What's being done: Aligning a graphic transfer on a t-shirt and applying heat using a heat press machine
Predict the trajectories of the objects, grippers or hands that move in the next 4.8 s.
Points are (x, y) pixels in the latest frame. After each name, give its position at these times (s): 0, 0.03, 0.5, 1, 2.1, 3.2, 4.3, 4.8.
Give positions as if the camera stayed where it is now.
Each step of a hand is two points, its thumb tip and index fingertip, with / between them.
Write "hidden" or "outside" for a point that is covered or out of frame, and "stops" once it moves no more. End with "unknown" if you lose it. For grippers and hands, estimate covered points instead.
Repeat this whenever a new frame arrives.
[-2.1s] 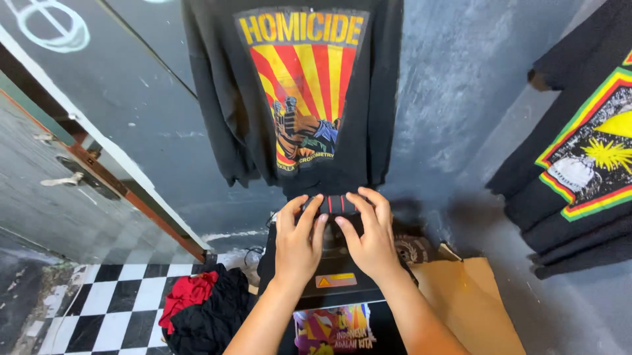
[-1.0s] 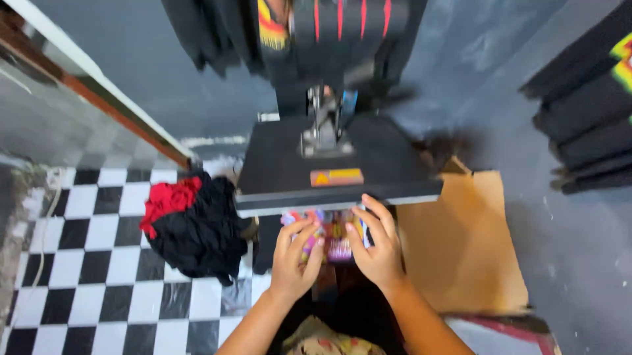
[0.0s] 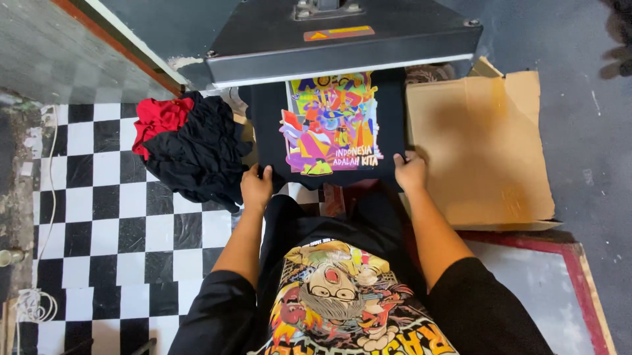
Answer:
black t-shirt with colorful Indonesia graphic: (330, 120) (330, 121) (329, 122) (331, 151) (333, 151) (332, 153) (332, 127) (329, 124)
left hand: (272, 167)/(261, 165) (271, 167)/(260, 166) (263, 165)/(256, 168) (264, 212)/(258, 213) (313, 197)/(306, 174) (276, 185)/(263, 167) (266, 168)/(258, 169) (266, 182)/(252, 171)
right hand: (395, 155)/(402, 154) (395, 155)/(403, 155) (399, 153)/(407, 155) (401, 199)/(411, 198) (336, 169)/(341, 146) (393, 181)/(411, 166) (399, 161)/(406, 157) (398, 175)/(405, 165)

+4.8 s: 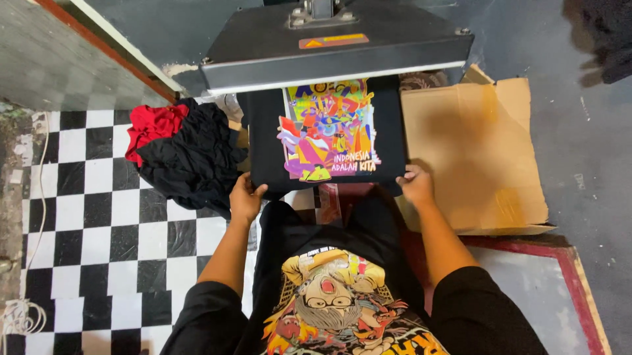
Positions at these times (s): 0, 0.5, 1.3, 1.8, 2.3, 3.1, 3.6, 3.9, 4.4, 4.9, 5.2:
black heat press lid with lever handle: (330, 28) (330, 28) (330, 28) (330, 28) (330, 28) (330, 28) (330, 28) (344, 47) (349, 76) (335, 117) (334, 124)
black t-shirt with colorful Indonesia graphic: (329, 127) (330, 124) (331, 124) (330, 125) (330, 124) (246, 26) stops
left hand: (266, 186)/(252, 175) (292, 184)/(282, 157) (274, 178)/(257, 162) (294, 186)/(286, 162) (316, 182)/(312, 166) (337, 57)/(334, 17) outside outside outside (337, 158)/(334, 146) (331, 168)/(331, 168)
right hand: (398, 179)/(405, 169) (376, 175)/(384, 152) (386, 168)/(398, 151) (367, 176)/(375, 154) (346, 178)/(350, 163) (356, 57)/(348, 28) outside outside outside (365, 149)/(358, 139) (342, 156)/(341, 151)

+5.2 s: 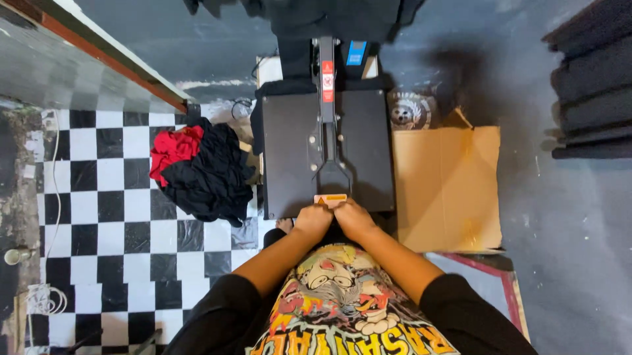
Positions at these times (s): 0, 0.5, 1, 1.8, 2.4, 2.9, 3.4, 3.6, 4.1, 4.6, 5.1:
black heat press lid with lever handle: (328, 153) (326, 155) (326, 155) (326, 154) (326, 156) (326, 153) (326, 154) (325, 153) (329, 150) (331, 134) (337, 128)
left hand: (323, 216)/(323, 216) (322, 213)/(323, 214) (322, 212)/(323, 213) (320, 213)/(323, 214) (321, 213)/(324, 214) (322, 213)/(325, 211) (320, 215)/(325, 210) (319, 216)/(325, 209) (333, 230)/(329, 215) (350, 138)/(342, 111) (348, 81)/(335, 21)
right hand: (332, 213)/(332, 206) (340, 215)/(337, 213) (341, 214)/(337, 212) (336, 211)/(333, 211) (336, 211)/(332, 214) (335, 211)/(333, 209) (336, 212)/(332, 208) (336, 214)/(332, 209) (343, 229)/(341, 213) (370, 135)/(379, 108) (375, 95)/(391, 37)

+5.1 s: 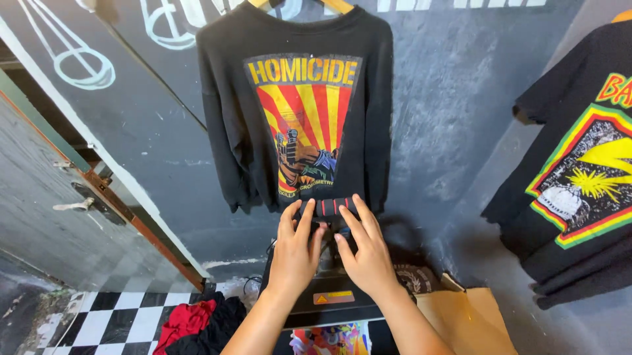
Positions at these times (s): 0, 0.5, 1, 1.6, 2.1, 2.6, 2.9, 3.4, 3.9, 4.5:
black heat press lid with lever handle: (332, 276) (332, 259) stops
black t-shirt with colorful Indonesia graphic: (331, 340) (331, 340) (331, 340) (329, 343) (328, 329) (329, 340) outside outside stops
left hand: (322, 231)/(311, 202) (318, 267)/(307, 243) outside/(325, 352) outside outside outside outside outside outside outside
right hand: (338, 239)/(341, 208) (335, 266)/(338, 245) (346, 354)/(348, 341) outside outside outside outside outside outside outside

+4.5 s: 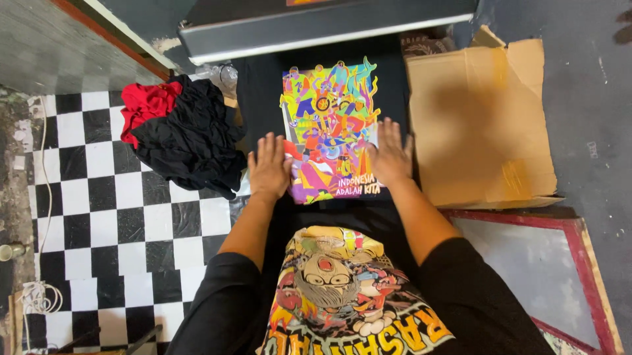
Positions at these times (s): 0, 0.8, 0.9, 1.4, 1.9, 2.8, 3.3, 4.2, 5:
black t-shirt with colorful Indonesia graphic: (329, 132) (327, 134) (328, 134) (328, 135) (322, 102) (324, 100) (322, 97) outside outside
left hand: (290, 159)/(280, 138) (265, 183)/(256, 174) (266, 188)/(254, 181) (269, 197)/(258, 188) (259, 151)/(248, 146) (265, 154)/(250, 140) (306, 163)/(306, 132) (316, 142)/(310, 128) outside
right hand: (369, 144)/(381, 124) (396, 177)/(405, 168) (395, 181)/(405, 174) (398, 186)/(408, 175) (394, 135)/(402, 125) (391, 137)/(401, 128) (331, 154)/(329, 132) (334, 139)/(336, 126) outside

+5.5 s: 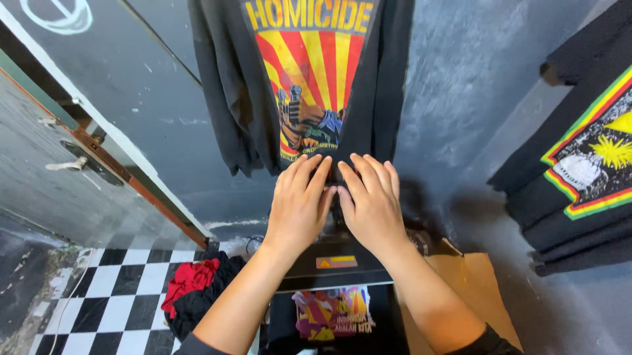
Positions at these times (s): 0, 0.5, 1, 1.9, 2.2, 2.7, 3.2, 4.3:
black heat press lid with lever handle: (334, 241) (334, 261) (329, 280) stops
left hand: (332, 186)/(330, 157) (331, 211)/(329, 192) (326, 337)/(325, 331) (320, 338)/(322, 339) (321, 336)/(325, 336) (318, 337)/(323, 335) (318, 339)/(322, 336) (320, 342)/(324, 336)
right hand: (339, 185)/(340, 163) (339, 212)/(335, 195) (346, 337)/(341, 323) (336, 354)/(332, 341) (335, 353)/(333, 338) stops

